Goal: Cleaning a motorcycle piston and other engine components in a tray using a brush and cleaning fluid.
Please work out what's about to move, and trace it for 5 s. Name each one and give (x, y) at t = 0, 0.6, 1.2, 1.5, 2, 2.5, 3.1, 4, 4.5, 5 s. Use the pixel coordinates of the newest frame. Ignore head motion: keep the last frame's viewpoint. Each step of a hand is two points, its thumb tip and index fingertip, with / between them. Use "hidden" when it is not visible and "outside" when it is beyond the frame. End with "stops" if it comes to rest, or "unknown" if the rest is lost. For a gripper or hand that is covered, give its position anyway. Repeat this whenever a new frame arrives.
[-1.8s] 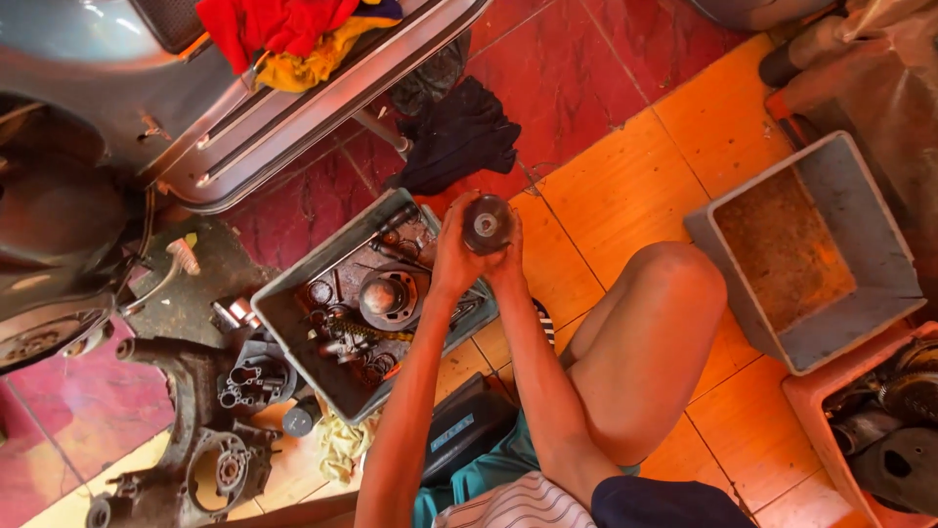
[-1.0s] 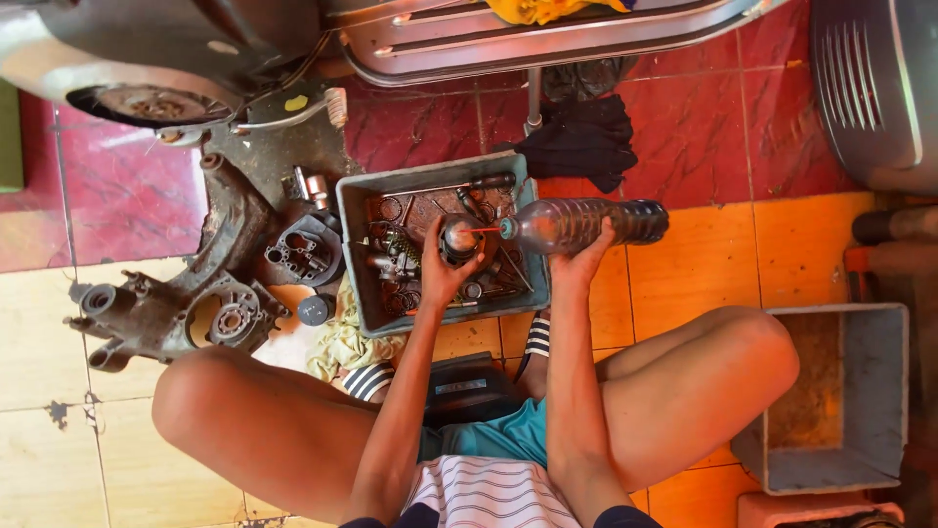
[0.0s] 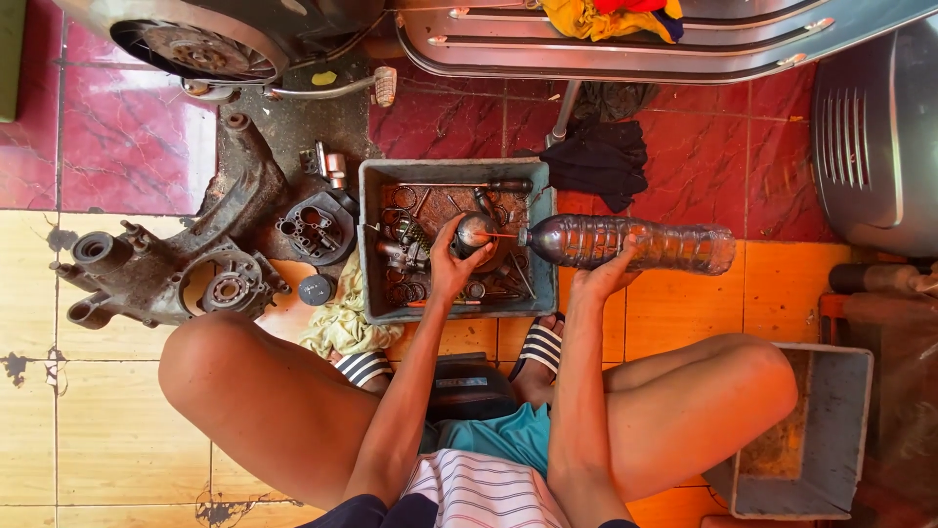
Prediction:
clear plastic bottle with nozzle: (627, 243) (633, 240) (633, 240) (631, 238) (612, 234) (608, 230) (624, 243) (590, 248) (580, 231) (604, 231)
metal piston: (472, 235) (457, 233) (451, 232) (444, 234) (430, 241) (423, 244) (459, 245) (465, 226) (528, 191) (528, 206)
left hand: (490, 242)/(466, 211) (468, 228)/(453, 214) (452, 211)/(432, 224) (449, 219)/(430, 236) (424, 232)/(423, 246) (431, 240)/(416, 259) (446, 225)/(457, 239) (477, 214)/(468, 211) (558, 188)/(535, 170) (552, 197)/(535, 183)
right hand: (635, 228)/(642, 240) (640, 221)/(644, 234) (636, 224)/(648, 237) (634, 222)/(648, 234) (611, 218)/(630, 228) (600, 215)/(630, 223) (629, 228)/(644, 240) (618, 234)/(603, 235) (615, 224)/(592, 223) (627, 221)/(586, 227)

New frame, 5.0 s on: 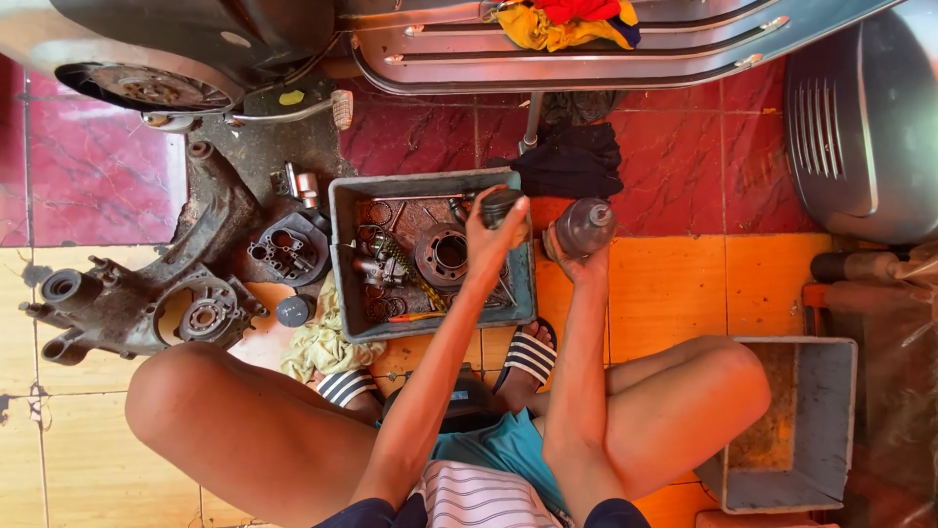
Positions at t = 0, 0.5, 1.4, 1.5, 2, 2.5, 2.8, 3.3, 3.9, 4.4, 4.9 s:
metal piston: (503, 210) (412, 257) (380, 272) (379, 272) (393, 247) (419, 209) (427, 222) (418, 223) (418, 234) stops
paintbrush with orange-tipped handle: (421, 315) (421, 315) (422, 280) (423, 276) (424, 257) (472, 213) (466, 217) (434, 260) (424, 254) (421, 249) (442, 250)
left hand: (527, 199)/(510, 185) (427, 239)/(402, 241) (395, 259)/(372, 263) (393, 257)/(372, 262) (373, 234)/(377, 232) (391, 184)/(403, 188) (402, 197)/(416, 196) (384, 197)/(405, 191) (383, 199)/(393, 194) (401, 207)/(408, 202) (398, 211)/(413, 215)
right hand: (609, 216)/(569, 225) (613, 235)/(577, 230) (433, 306)/(435, 307) (434, 307)/(432, 303) (439, 265)/(438, 254) (509, 185)/(513, 181) (477, 210)/(504, 200) (445, 249)/(444, 242) (440, 243)/(438, 233) (453, 236)/(451, 228) (462, 247)/(459, 240)

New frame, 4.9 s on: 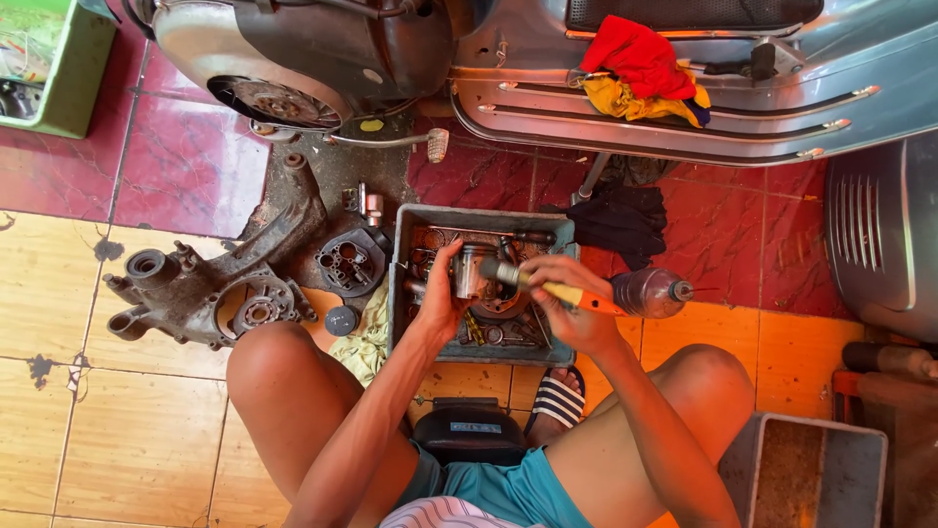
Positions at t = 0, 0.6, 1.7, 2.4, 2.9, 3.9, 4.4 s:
paintbrush with orange-tipped handle: (554, 289) (560, 283) (549, 292) (536, 304) (531, 308) (552, 289) (545, 294)
left hand: (458, 246)/(465, 250) (446, 232)/(474, 259) (437, 240)/(448, 245) (447, 237)/(459, 247) (439, 236)/(452, 250) (447, 229)/(482, 247) (462, 243)/(481, 253)
right hand: (529, 287)/(526, 280) (534, 282)/(530, 274) (528, 291)/(523, 285) (514, 301)/(511, 297) (511, 309)/(508, 305) (532, 285)/(525, 276) (524, 292)/(519, 283)

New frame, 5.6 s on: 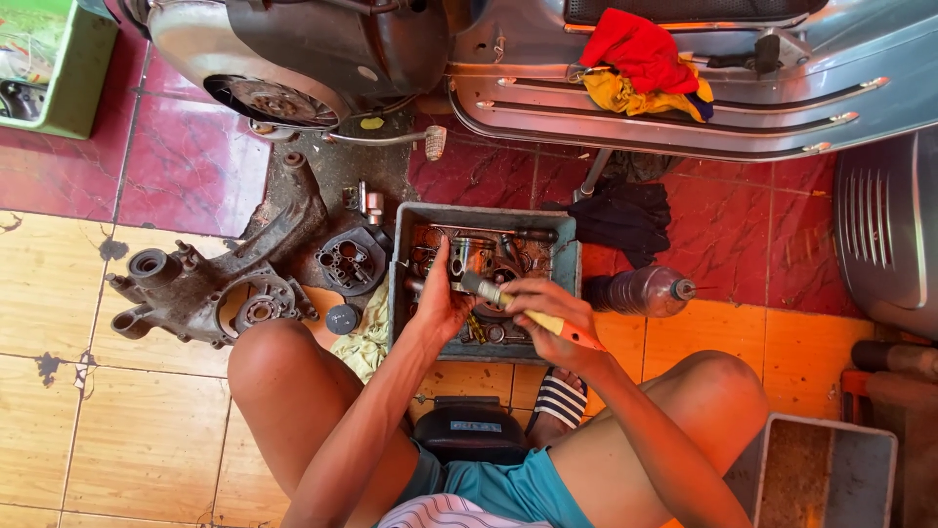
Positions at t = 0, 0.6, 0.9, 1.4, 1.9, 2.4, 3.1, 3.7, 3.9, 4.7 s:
paintbrush with orange-tipped handle: (532, 312) (543, 308) (546, 303) (538, 309) (534, 311) (529, 311) (559, 279) (558, 288) (561, 286) (570, 280)
left hand: (442, 241)/(459, 257) (456, 239)/(463, 249) (468, 236)/(470, 246) (455, 229)/(470, 245) (441, 234)/(461, 250) (435, 226)/(452, 247) (447, 233)/(476, 243) (447, 231)/(479, 245) (449, 232)/(476, 248) (432, 230)/(484, 240)
right hand: (511, 316)/(507, 309) (521, 313)/(514, 303) (526, 305)/(520, 297) (515, 311)/(510, 303) (511, 312)/(506, 304) (505, 312)/(499, 304) (544, 279)/(535, 271) (539, 291)/(530, 282) (548, 289)/(536, 280) (555, 278)/(544, 271)

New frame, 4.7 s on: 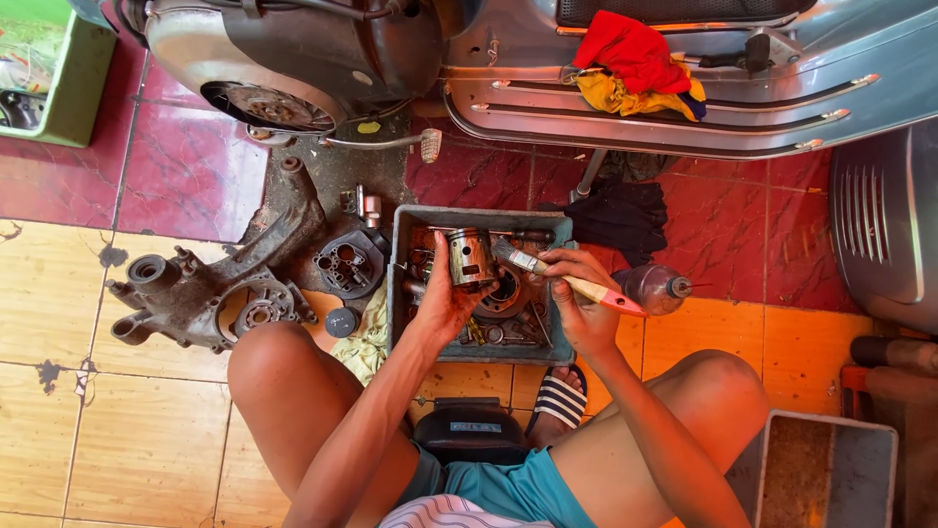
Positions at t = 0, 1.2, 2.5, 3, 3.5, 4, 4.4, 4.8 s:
paintbrush with orange-tipped handle: (569, 280) (556, 290) (559, 282) (548, 297) (553, 291) (555, 293) (541, 305) (547, 297)
left hand: (431, 232)/(483, 242) (426, 238)/(466, 236) (448, 235)/(479, 238) (467, 239)/(475, 228) (462, 243)/(475, 237) (452, 235)/(459, 244) (450, 251)/(452, 243) (454, 243)/(441, 238)
right hand: (553, 278)/(543, 271) (543, 287)/(532, 282) (526, 278)/(529, 269) (518, 288)/(517, 282) (522, 285)/(521, 276) (528, 286)/(522, 279) (515, 301)/(510, 295) (518, 289)/(514, 279)

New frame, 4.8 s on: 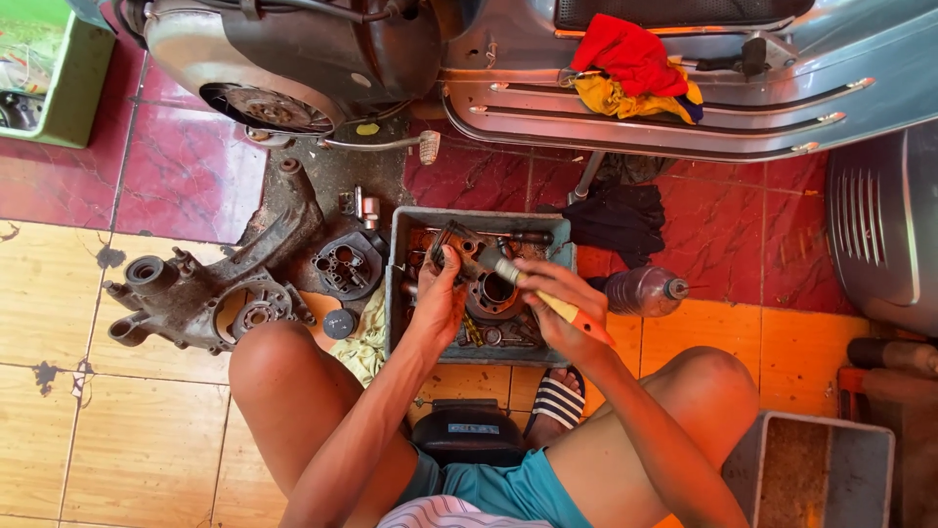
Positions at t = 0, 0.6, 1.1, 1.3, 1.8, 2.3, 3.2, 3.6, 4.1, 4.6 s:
metal piston: (459, 251) (471, 257) (475, 259) (479, 263) (479, 265) (477, 269) (465, 253) (469, 253) (472, 264) (483, 267)
paintbrush with orange-tipped handle: (547, 298) (561, 282) (547, 297) (556, 285) (554, 289) (550, 294) (543, 309) (551, 289) (552, 302) (541, 305)
left hand: (454, 244)/(442, 240) (457, 256)/(460, 237) (459, 252)/(471, 228) (456, 251)/(467, 226) (445, 246)/(468, 238) (453, 247)/(475, 251) (440, 245)/(461, 244) (441, 240)/(466, 245) (450, 241)/(467, 245) (460, 253)/(468, 255)
right hand: (518, 290)/(514, 280) (537, 280)/(528, 268) (529, 292)/(520, 282) (535, 283)/(529, 271) (530, 285)/(525, 274) (526, 292)/(521, 281) (513, 306)/(510, 294) (529, 285)/(523, 274) (526, 297)/(519, 287) (520, 305)/(511, 298)

